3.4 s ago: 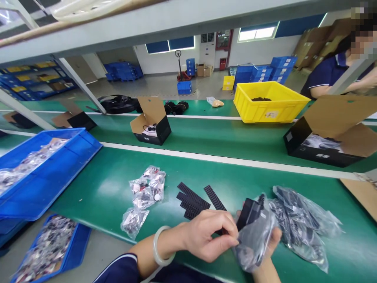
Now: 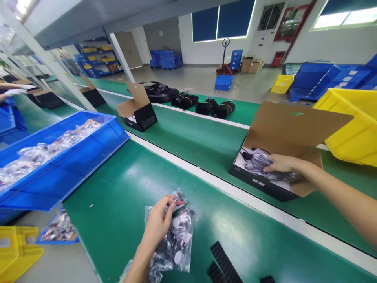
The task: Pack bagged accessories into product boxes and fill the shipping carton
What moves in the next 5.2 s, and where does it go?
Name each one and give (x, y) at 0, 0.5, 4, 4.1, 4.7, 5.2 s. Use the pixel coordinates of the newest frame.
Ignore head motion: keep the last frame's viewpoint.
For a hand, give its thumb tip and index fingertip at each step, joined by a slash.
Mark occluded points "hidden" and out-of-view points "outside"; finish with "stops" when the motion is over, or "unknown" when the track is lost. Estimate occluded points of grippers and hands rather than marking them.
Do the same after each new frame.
small clear bag of parts: hidden hidden (188, 216) (188, 216) (197, 208) (211, 222)
black pad strip: hidden hidden (177, 203) (179, 201) (188, 200) (202, 219)
left hand: (173, 201)/(174, 207) (172, 196)/(171, 200) (177, 214)/(174, 215) (184, 213)/(177, 211) (199, 210)/(193, 207) (205, 231)/(202, 226)

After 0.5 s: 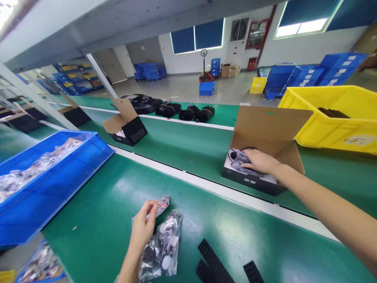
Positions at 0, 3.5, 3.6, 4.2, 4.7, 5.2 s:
bagged black power adapter: hidden hidden hidden hidden (201, 130) (208, 153)
small clear bag of parts: hidden (177, 221) (177, 221) (182, 212) (196, 223) (197, 227)
black pad strip: hidden (162, 210) (166, 209) (173, 205) (189, 222) (189, 227)
left hand: (158, 205)/(158, 209) (163, 220)/(161, 222) (172, 220)/(165, 219) (183, 213)/(178, 212) (192, 233)/(189, 229) (190, 240)/(189, 232)

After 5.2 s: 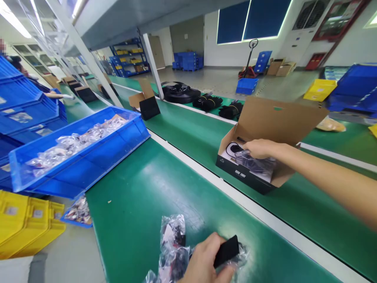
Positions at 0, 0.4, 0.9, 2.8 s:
bagged black power adapter: (254, 163) (251, 164) (264, 168) outside
small clear bag of parts: (236, 256) (238, 259) (235, 253) outside
left hand: (226, 269)/(226, 259) (230, 268)/(228, 260) (234, 261)/(230, 255) (241, 261)/(245, 235)
right hand: (252, 154)/(244, 153) (253, 159)/(249, 161) (259, 163)/(257, 164) outside

